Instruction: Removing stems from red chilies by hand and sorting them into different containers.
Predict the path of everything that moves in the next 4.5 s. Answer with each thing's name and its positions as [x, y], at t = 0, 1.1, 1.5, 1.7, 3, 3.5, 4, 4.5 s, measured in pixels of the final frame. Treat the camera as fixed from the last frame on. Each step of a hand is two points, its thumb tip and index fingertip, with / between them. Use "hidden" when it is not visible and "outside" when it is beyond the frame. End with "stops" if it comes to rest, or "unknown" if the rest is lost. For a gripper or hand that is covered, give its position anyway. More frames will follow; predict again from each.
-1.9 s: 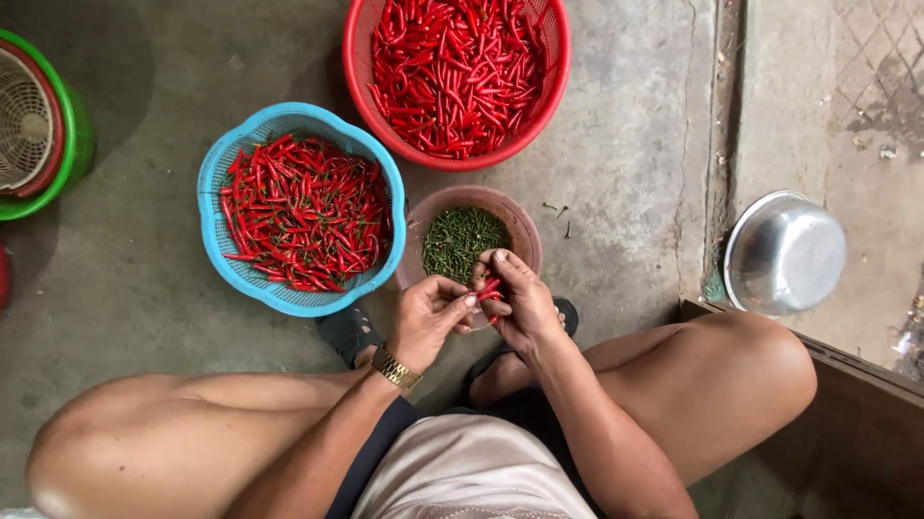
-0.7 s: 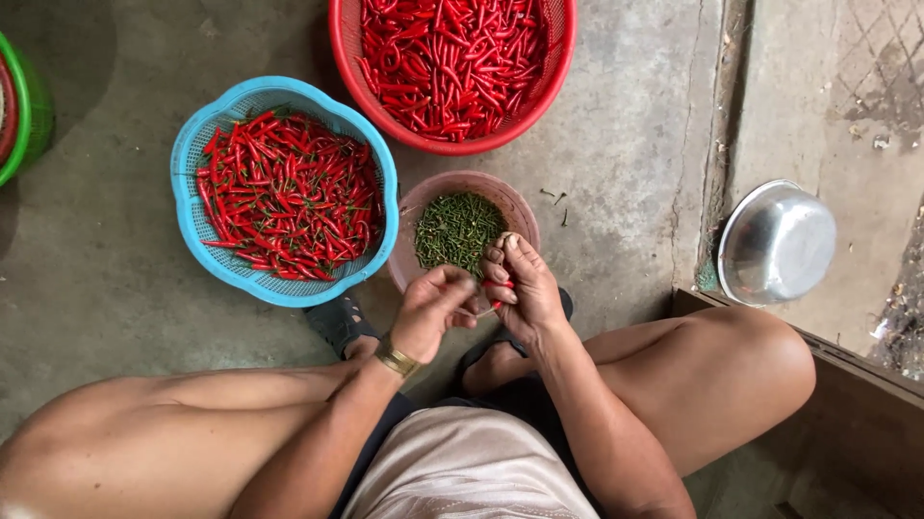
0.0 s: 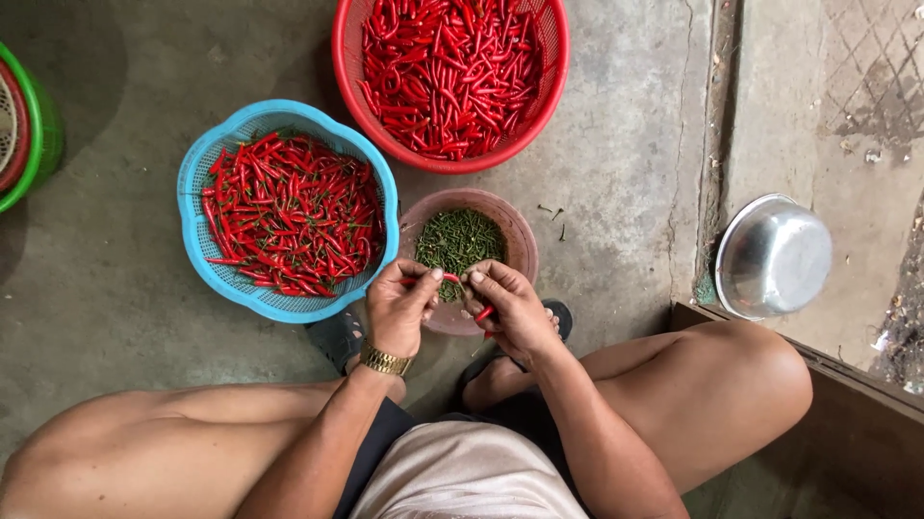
handful of red chilies: [469, 293] [487, 300] [463, 286] [473, 288] [454, 281] [433, 281] [462, 285] [445, 286]
left hand: [440, 273]/[430, 275] [489, 308]/[483, 304] [443, 268]/[444, 273] [445, 270]/[451, 274] [457, 280]/[450, 269] [429, 256]/[434, 264] [460, 281]/[459, 276] [458, 281]/[459, 285]
right hand: [479, 270]/[473, 278] [510, 249]/[505, 250] [468, 278]/[473, 277] [471, 279]/[476, 280] [469, 279]/[467, 273] [481, 271]/[472, 270] [508, 252]/[471, 244] [476, 273]/[470, 270]

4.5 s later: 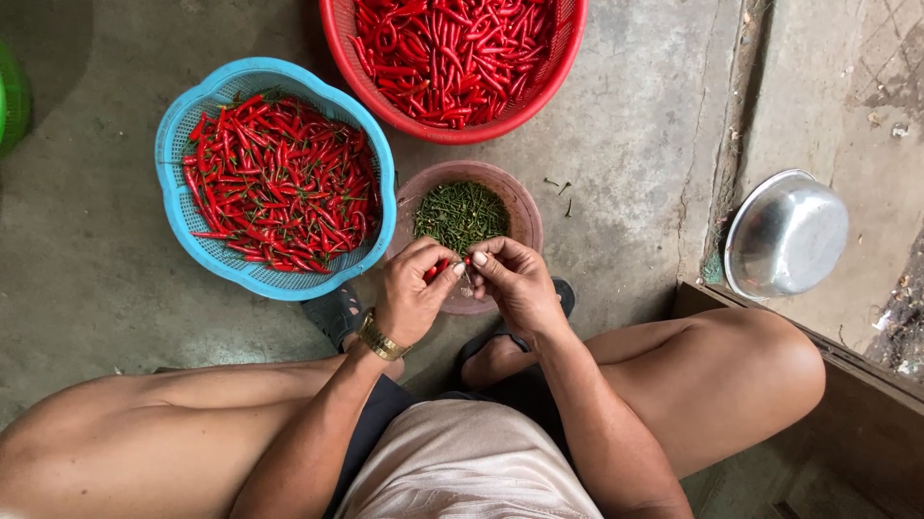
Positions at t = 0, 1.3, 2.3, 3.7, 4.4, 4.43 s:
handful of red chilies: [445, 268] [464, 272] [443, 268] [433, 267] [427, 257] [425, 257]
left hand: [459, 263]/[459, 268] [473, 281]/[471, 266] [459, 260]/[460, 251] [471, 260]/[467, 259] [458, 254]/[460, 251] [455, 252]/[457, 250]
right hand: [478, 254]/[471, 250] [520, 234]/[467, 229] [476, 267]/[483, 208] [486, 251]/[472, 262] [496, 244]/[475, 225] [487, 249]/[472, 238]

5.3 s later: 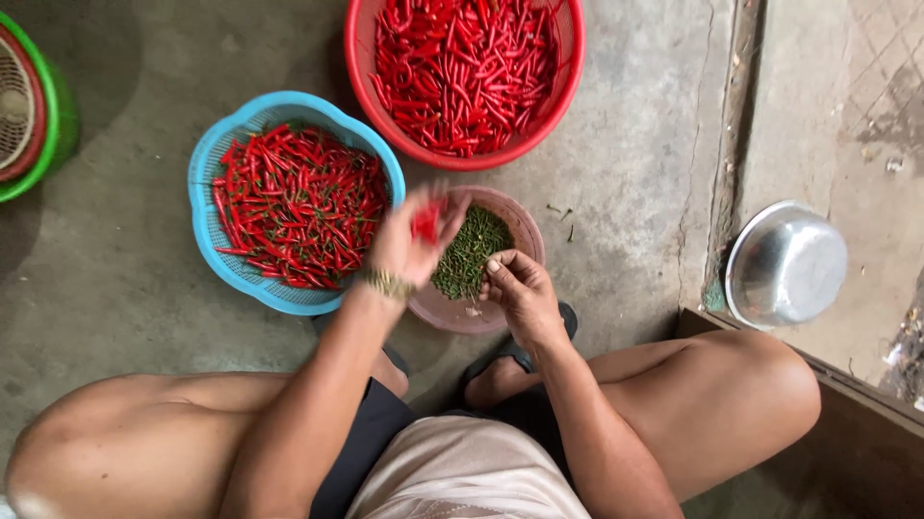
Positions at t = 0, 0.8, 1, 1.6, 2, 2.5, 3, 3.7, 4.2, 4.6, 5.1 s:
handful of red chilies: hidden hidden hidden hidden hidden hidden [453, 279] [482, 335] [481, 325] [471, 331] [486, 312]
left hand: [427, 192]/[433, 192] [170, 291]/[79, 209] [137, 304]/[73, 237] [126, 345]/[76, 275] [138, 334]/[85, 285] [139, 322]/[89, 266] [334, 324]/[323, 279] [449, 312]/[447, 312] [459, 302]/[453, 302] [456, 295]/[449, 309] [452, 298]/[452, 294]
right hand: [490, 259]/[490, 262] [396, 285]/[377, 266] [362, 257]/[346, 245] [342, 242]/[334, 229] [324, 249]/[323, 237] [330, 230]/[339, 236] [441, 246]/[441, 242] [476, 320]/[472, 312] [468, 314]/[470, 310] [468, 326]/[470, 327] [484, 306]/[484, 300]

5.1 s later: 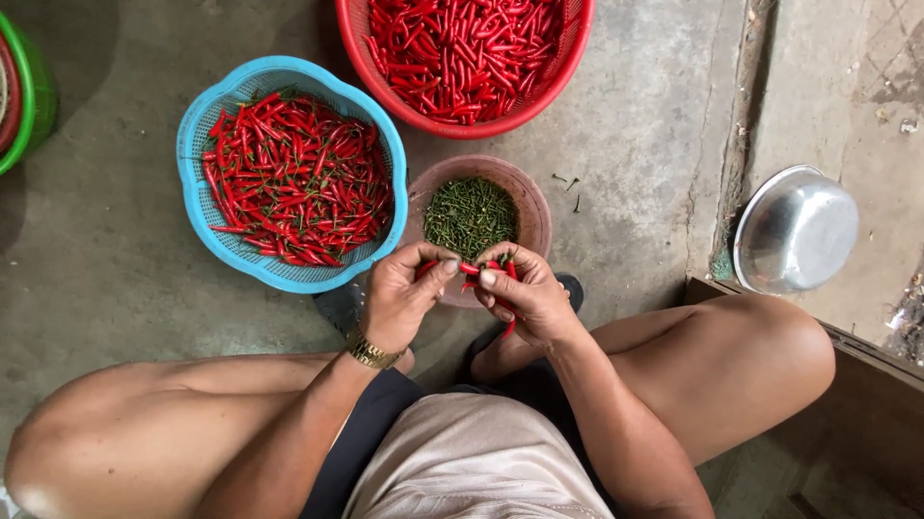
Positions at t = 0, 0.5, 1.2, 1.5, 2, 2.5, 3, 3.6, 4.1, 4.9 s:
handful of red chilies: [488, 280] [494, 280] [488, 304] [487, 296] [488, 300] [488, 299] [478, 291] [495, 291] [485, 293] [482, 280]
left hand: [453, 266]/[453, 262] [435, 254]/[439, 257] [473, 288]/[466, 271] [453, 262]/[450, 264] [468, 274]/[463, 267] [461, 277]/[457, 274] [445, 266]/[436, 268] [451, 261]/[450, 267] [466, 271]/[455, 263] [456, 266]/[456, 267]
right hand: [486, 273]/[485, 268] [487, 267]/[484, 266] [486, 261]/[473, 272] [479, 272]/[476, 275] [477, 275]/[476, 276] [484, 261]/[481, 272] [463, 291]/[467, 299] [499, 250]/[472, 254] [499, 252]/[468, 235] [485, 267]/[479, 269]

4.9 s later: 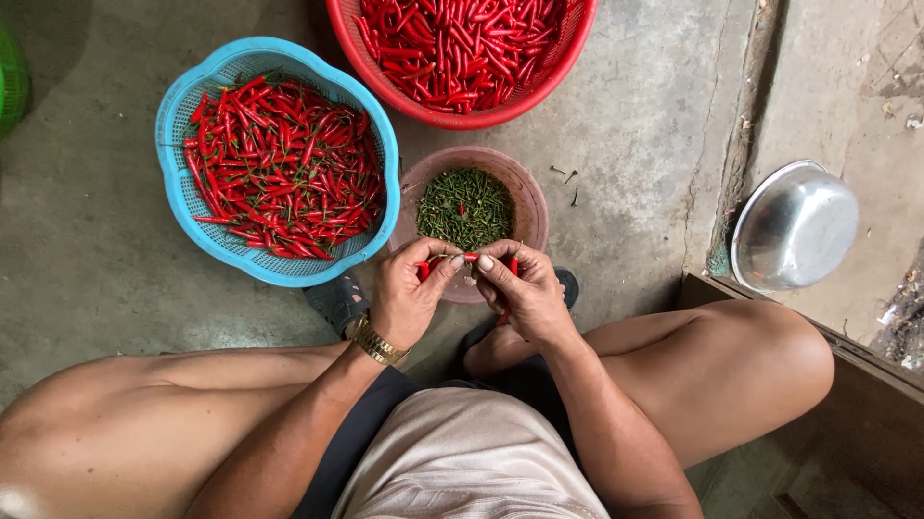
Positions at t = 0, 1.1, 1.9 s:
left hand: [458, 257]/[458, 257] [471, 272]/[470, 268] [447, 248]/[453, 251]
right hand: [487, 257]/[481, 260] [492, 260]/[473, 221] [473, 277]/[467, 283]

